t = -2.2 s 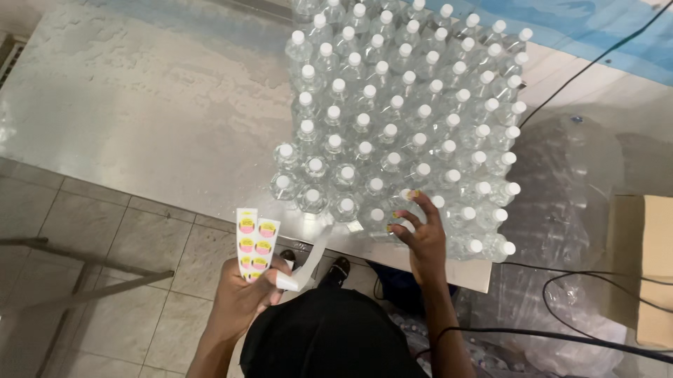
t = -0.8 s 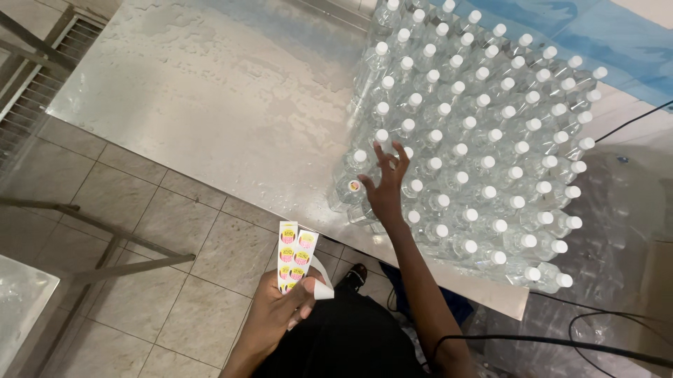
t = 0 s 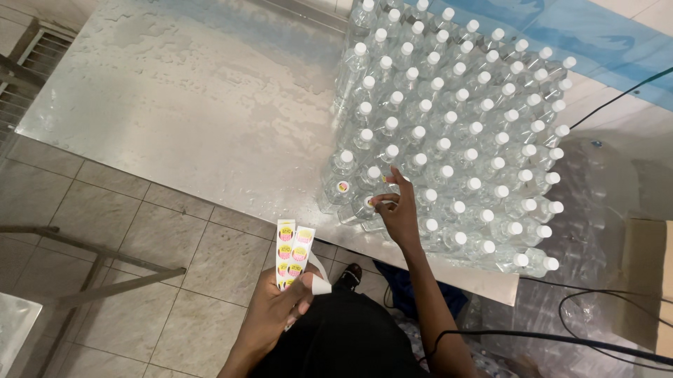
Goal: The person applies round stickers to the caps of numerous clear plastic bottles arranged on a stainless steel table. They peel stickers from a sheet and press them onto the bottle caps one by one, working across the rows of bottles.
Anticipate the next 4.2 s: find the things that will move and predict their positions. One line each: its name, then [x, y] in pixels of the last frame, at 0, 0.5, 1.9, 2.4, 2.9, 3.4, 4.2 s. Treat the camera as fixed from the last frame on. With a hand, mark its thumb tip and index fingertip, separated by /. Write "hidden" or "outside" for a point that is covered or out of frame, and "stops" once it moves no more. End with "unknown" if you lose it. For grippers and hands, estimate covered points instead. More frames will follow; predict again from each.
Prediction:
strip of round stickers: [285, 251] [292, 250] [323, 250] [351, 250] [356, 252] [385, 235] [414, 236]
sticker strip with bare white backing: [301, 254] [307, 254] [338, 255] [365, 256] [371, 257] [401, 237] [444, 267]
left hand: [312, 272]/[317, 290] [319, 272]/[324, 286] [347, 274]/[352, 290] [374, 274]/[376, 292] [382, 277]/[383, 292] [415, 257]/[410, 276] [450, 263]/[446, 267]
right hand: [374, 200]/[392, 167] [377, 192]/[391, 164] [423, 206]/[429, 190] [445, 225]/[441, 228] [440, 225]/[457, 206] [458, 252]/[444, 245] [464, 277]/[459, 256]

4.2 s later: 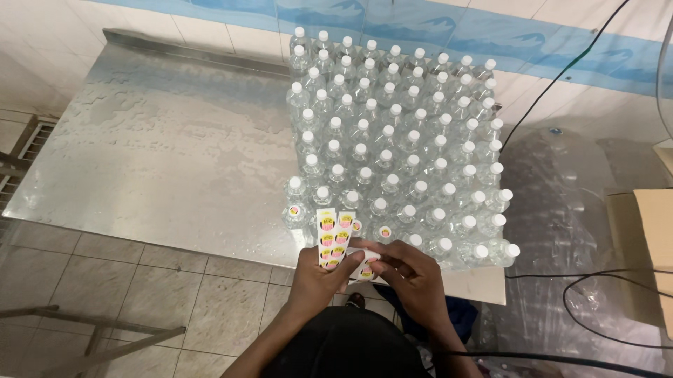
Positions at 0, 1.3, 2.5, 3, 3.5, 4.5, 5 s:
strip of round stickers: [327, 236] [379, 253] [374, 231] [375, 229] [382, 235] [375, 231] [375, 237]
sticker strip with bare white backing: [357, 259] [395, 247] [399, 243] [395, 249] [400, 253] [398, 249] [400, 260]
left hand: [361, 255]/[365, 261] [392, 252]/[392, 244] [395, 241]/[398, 235] [388, 240]/[392, 235] [396, 247]/[397, 253] [395, 246]/[400, 248] [396, 254]/[393, 265]
right hand: [373, 265]/[367, 247] [400, 256]/[403, 252] [404, 251]/[412, 230] [408, 261]/[427, 217] [406, 254]/[430, 220] [411, 258]/[466, 241] [414, 264]/[464, 247]

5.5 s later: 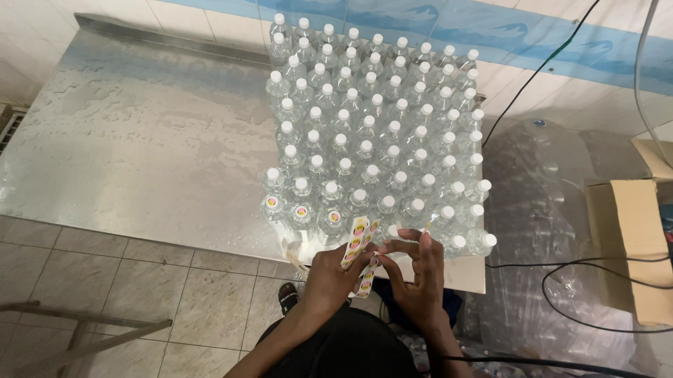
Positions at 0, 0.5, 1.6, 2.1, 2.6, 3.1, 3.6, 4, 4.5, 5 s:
strip of round stickers: [354, 240] [350, 240] [349, 231] [356, 233] [302, 228] [315, 241] [315, 239] stops
sticker strip with bare white backing: [370, 258] [368, 259] [368, 251] [373, 252] [325, 253] [333, 257] stops
left hand: [369, 254]/[371, 251] [367, 257]/[372, 257] [370, 250]/[362, 267] [374, 247]/[365, 263] [328, 248]/[340, 252] [336, 261]/[350, 265] [337, 257]/[350, 262] [340, 256]/[351, 262] [342, 259]/[355, 264] [339, 256]/[350, 261]
right hand: [385, 255]/[423, 237] [384, 261]/[425, 251] [376, 252]/[416, 238] [384, 248]/[424, 237] [422, 231]/[457, 204] [397, 222]/[424, 194] [394, 221]/[420, 195] [438, 217]/[472, 203] [430, 228]/[462, 207] [426, 223]/[457, 202]

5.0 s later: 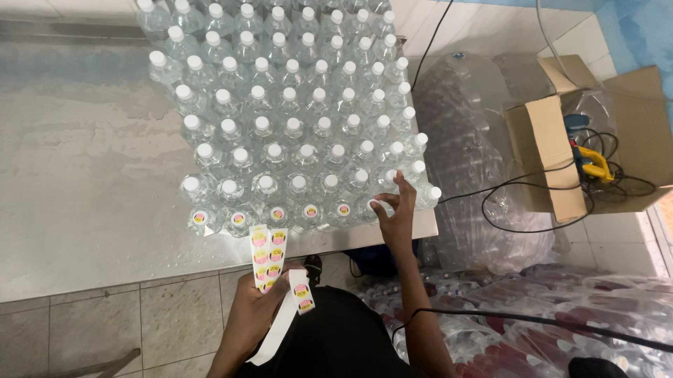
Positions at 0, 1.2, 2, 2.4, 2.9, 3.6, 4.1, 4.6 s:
strip of round stickers: [261, 256] [274, 247] [277, 244] [279, 245] [283, 247] [229, 240] [253, 264] [255, 246]
sticker strip with bare white backing: [285, 270] [298, 262] [301, 260] [303, 260] [307, 263] [266, 251] [289, 284] [273, 303]
left hand: [290, 273]/[303, 271] [301, 267]/[314, 266] [304, 266]/[317, 267] [307, 266]/[318, 266] [310, 266]/[322, 265] [269, 251]/[281, 244] [280, 280]/[283, 302] [270, 291]/[278, 299]
right hand: [374, 201]/[399, 173] [419, 200]/[442, 187] [448, 196]/[448, 195] [446, 191]/[443, 192] [442, 191]/[438, 187] [351, 328]/[335, 327] [246, 268]/[271, 277] [257, 201]/[263, 220]

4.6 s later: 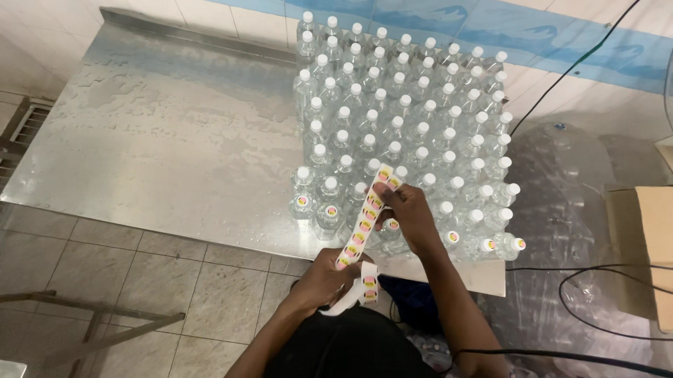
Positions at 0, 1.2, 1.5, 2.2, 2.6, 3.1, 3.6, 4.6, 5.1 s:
strip of round stickers: [365, 223] [324, 248] [342, 241] [280, 259] [289, 237] [304, 234] [312, 245] [345, 232] [338, 228]
sticker strip with bare white backing: [368, 274] [358, 207] [361, 184] [332, 223] [320, 243] [342, 256] [345, 258] [382, 247] [384, 249]
left hand: [370, 262]/[372, 273] [345, 268]/[339, 282] [328, 275]/[334, 236] [303, 268]/[323, 250] [322, 240]/[333, 249] [330, 252]/[347, 241] [341, 257]/[350, 250] [377, 245]/[384, 247] [374, 237]/[368, 250]
right hand: [376, 187]/[374, 205] [358, 233]/[350, 219] [350, 218]/[367, 191] [351, 248]/[344, 256] [348, 270]/[344, 256] [348, 267]/[354, 252] [357, 257]/[352, 251] [387, 252]/[398, 225] [394, 263]/[420, 240]

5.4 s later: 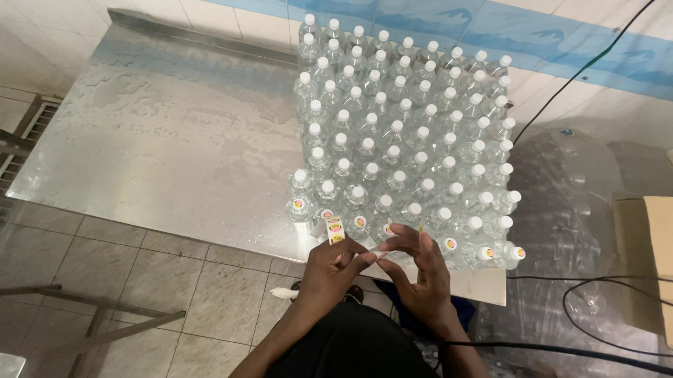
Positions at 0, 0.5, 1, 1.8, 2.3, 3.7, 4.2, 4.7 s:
strip of round stickers: [335, 234] [334, 236] [326, 256] [326, 257] [338, 255] [410, 267] stops
sticker strip with bare white backing: [376, 255] [369, 256] [360, 261] [353, 280] [370, 275] [434, 282] stops
left hand: [372, 255]/[366, 264] [366, 259]/[370, 257] [352, 245]/[349, 261] [351, 267]/[363, 266] [365, 273]/[367, 270] [432, 273]/[432, 278] stops
right hand: [383, 263]/[423, 235] [378, 261]/[420, 230] [377, 271]/[420, 239] [366, 269]/[391, 255] [382, 273]/[403, 262] [524, 213]/[556, 200] [522, 210]/[553, 195] [532, 227]/[572, 213]

